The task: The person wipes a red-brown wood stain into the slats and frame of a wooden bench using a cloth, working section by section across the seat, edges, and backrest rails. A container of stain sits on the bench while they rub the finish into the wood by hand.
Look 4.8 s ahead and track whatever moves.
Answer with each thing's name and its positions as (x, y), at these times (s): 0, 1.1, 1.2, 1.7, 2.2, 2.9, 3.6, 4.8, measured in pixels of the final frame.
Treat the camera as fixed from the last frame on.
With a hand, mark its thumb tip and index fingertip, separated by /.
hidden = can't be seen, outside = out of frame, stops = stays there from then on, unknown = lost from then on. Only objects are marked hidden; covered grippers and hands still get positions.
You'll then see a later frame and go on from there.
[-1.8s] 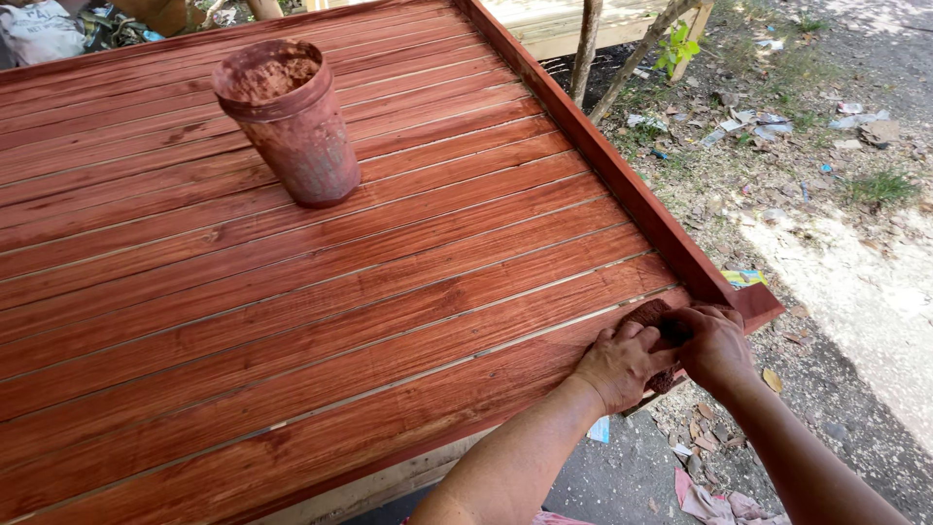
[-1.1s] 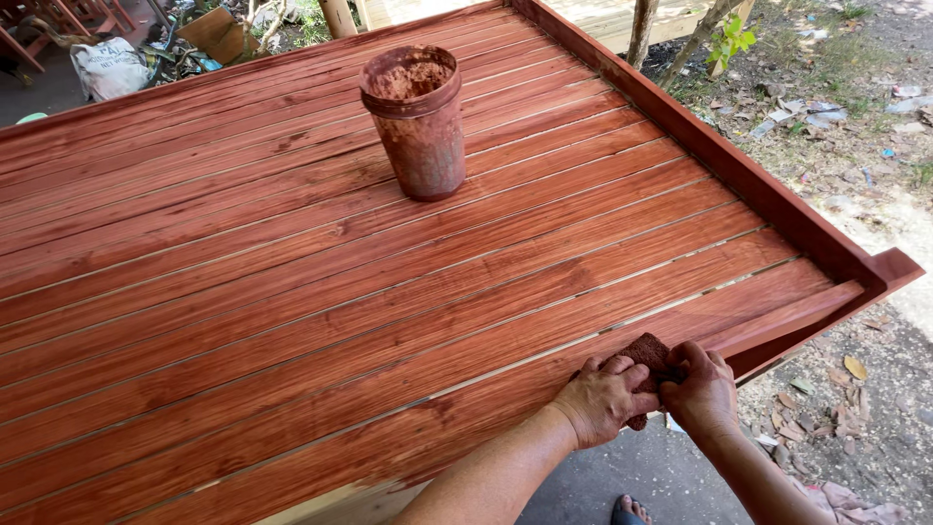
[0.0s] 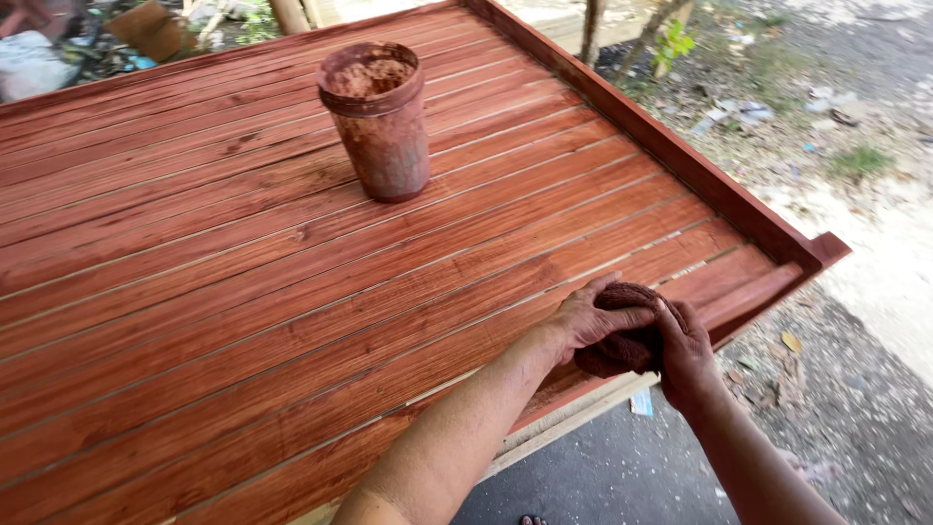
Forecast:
stain-soaked red-brown cloth: (624, 332) (544, 414) (558, 405) (666, 354) (742, 317) (748, 313) (629, 376) (571, 405)
left hand: (645, 326)/(620, 279) (509, 473)/(543, 421) (530, 456)/(564, 411) (650, 388)/(678, 355) (736, 346)/(762, 318) (732, 345)/(745, 320) (604, 426)/(622, 389) (536, 490)/(561, 421)
right hand: (663, 303)/(646, 302) (556, 427)/(548, 421) (579, 419)/(566, 409) (696, 366)/(672, 353) (776, 334)/(754, 323) (759, 328)/(744, 334) (642, 392)/(627, 394) (571, 420)/(574, 423)

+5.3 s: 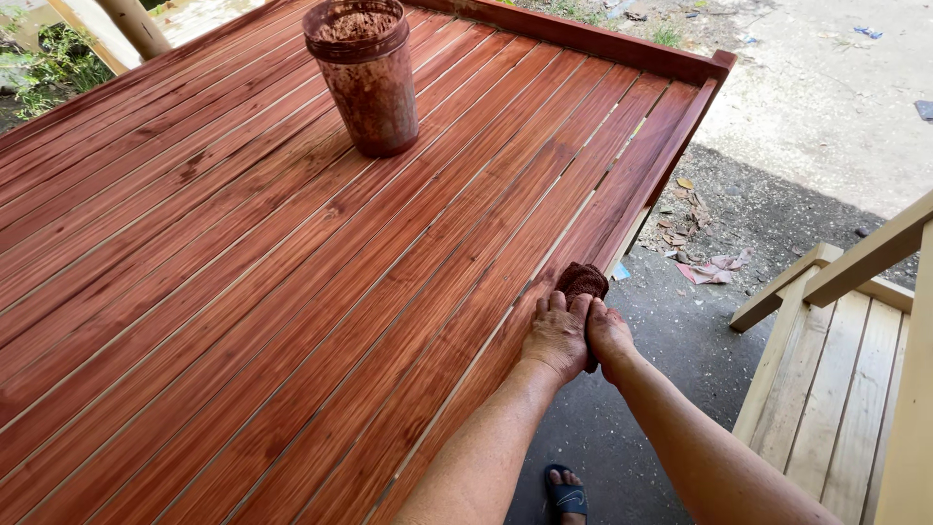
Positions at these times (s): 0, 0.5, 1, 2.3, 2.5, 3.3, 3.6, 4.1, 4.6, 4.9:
stain-soaked red-brown cloth: (583, 287) (559, 328) (567, 311) (554, 338) (541, 362) (511, 410) (530, 377) (546, 353) (509, 417) (476, 469)
left hand: (594, 355)/(587, 300) (566, 401)/(563, 339) (577, 365)/(576, 323) (562, 420)/(560, 363) (547, 446)/(544, 387) (503, 484)/(507, 444) (527, 439)/(530, 404) (547, 412)/(550, 383) (502, 491)/(508, 452) outside/(472, 516)
right hand: (598, 299)/(587, 316) (574, 338)/(570, 356) (584, 316)/(582, 330) (574, 349)/(572, 358) (562, 376)/(559, 386) (536, 413)/(543, 425) (554, 374)/(562, 388) (561, 400)/(573, 357) (536, 423)/(537, 434) (507, 473)/(511, 482)

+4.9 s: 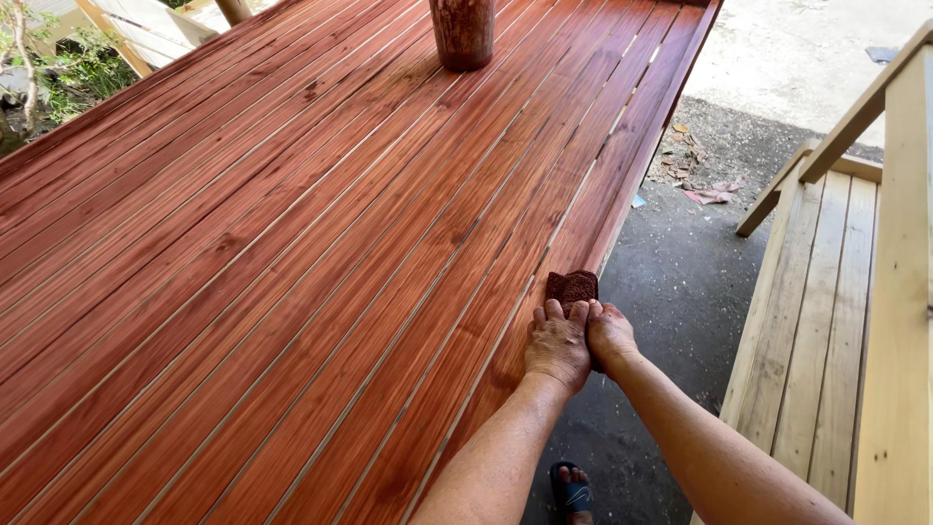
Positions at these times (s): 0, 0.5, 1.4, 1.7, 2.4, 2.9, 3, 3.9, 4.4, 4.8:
stain-soaked red-brown cloth: (573, 292) (553, 344) (583, 274) (574, 288) (524, 390) (496, 482) (498, 476) (502, 409) outside outside
left hand: (581, 338)/(582, 309) (552, 399)/(559, 363) (592, 310)/(588, 283) (583, 330)/(579, 300) (523, 452)/(523, 418) outside/(482, 500) outside/(484, 496) (514, 449)/(486, 395) outside/(396, 522) outside
right hand: (594, 299)/(593, 316) (565, 355)/(572, 351) (597, 269)/(609, 274) (592, 287)/(598, 293) (542, 384)/(554, 392) (502, 474)/(516, 469) (512, 463)/(529, 472) (516, 409)/(496, 393) outside/(407, 524) outside

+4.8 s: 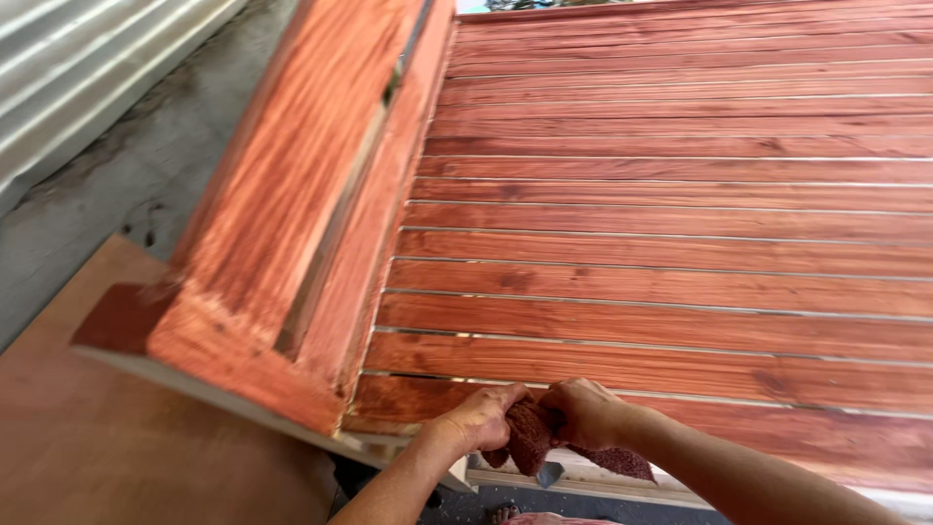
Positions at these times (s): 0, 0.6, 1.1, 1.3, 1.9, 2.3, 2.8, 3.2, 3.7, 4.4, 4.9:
stain-soaked red-brown cloth: (532, 432) (413, 423) (476, 422) (550, 432) (747, 456) (884, 466) outside outside outside outside outside
left hand: (502, 453)/(529, 406) (395, 401)/(401, 389) (451, 418)/(457, 394) (524, 432)/(527, 403) (714, 451)/(715, 420) (887, 466)/(884, 437) outside outside outside outside outside
right hand: (551, 437)/(546, 421) (414, 424)/(415, 409) (482, 439)/(479, 413) (563, 448)/(555, 420) (758, 472)/(746, 438) (900, 472)/(873, 429) outside outside outside outside outside

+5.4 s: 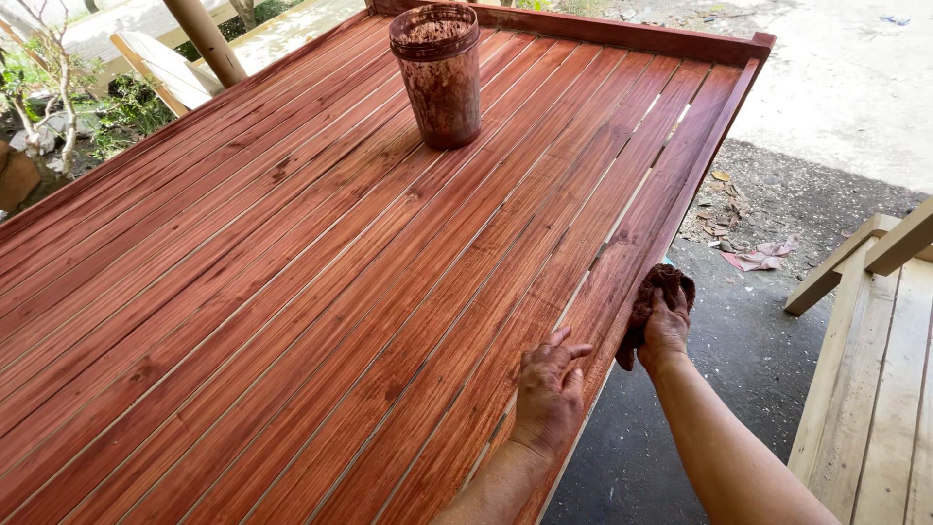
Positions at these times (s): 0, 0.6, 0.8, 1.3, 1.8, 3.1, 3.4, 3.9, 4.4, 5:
stain-soaked red-brown cloth: (659, 302) (576, 494) (582, 462) (641, 335) (680, 253) (626, 376) (634, 355) (624, 368) (605, 411) (634, 359)
left hand: (573, 371)/(586, 353) (569, 402)/(580, 377) (560, 405)/(574, 385) (588, 330)/(604, 318) (591, 291)/(606, 277) (550, 343)/(568, 327) (553, 344)/(573, 330) (548, 340)/(568, 322) (552, 335)/(575, 317) (546, 345)/(567, 328)
right hand: (658, 287)/(667, 273) (563, 485)/(578, 454) (572, 469)/(584, 443) (641, 325)/(643, 309) (681, 238)/(684, 230) (620, 377)/(622, 363) (625, 352)/(626, 338) (617, 369)/(618, 351) (599, 411)/(597, 398) (633, 356)/(638, 334)

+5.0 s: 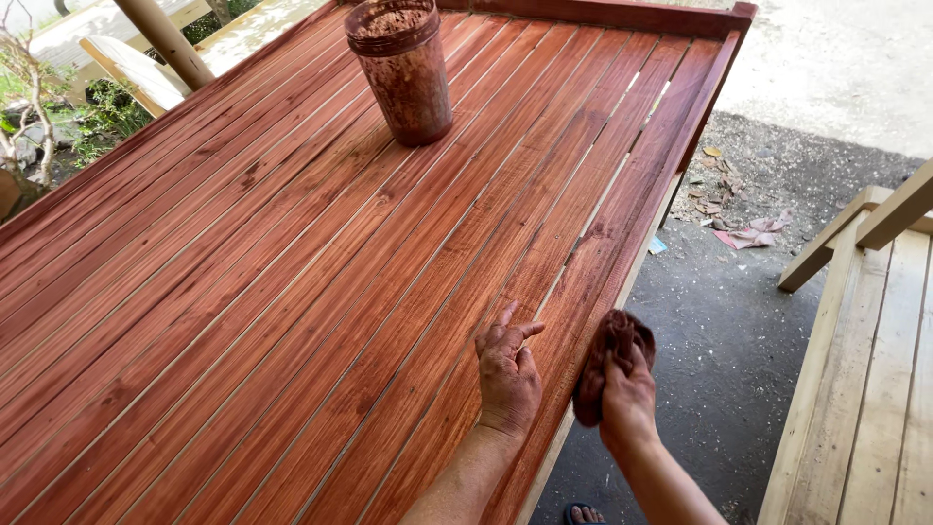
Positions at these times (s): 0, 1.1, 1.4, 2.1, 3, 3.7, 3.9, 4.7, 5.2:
stain-soaked red-brown cloth: (614, 357) (317, 320) (128, 476) outside outside outside outside outside outside
left hand: (520, 350)/(541, 332) (321, 347)/(253, 301) (118, 481)/(51, 476) outside outside outside outside outside outside
right hand: (612, 355)/(618, 331) (346, 280)/(296, 276) (150, 410)/(86, 446) outside outside outside outside outside outside

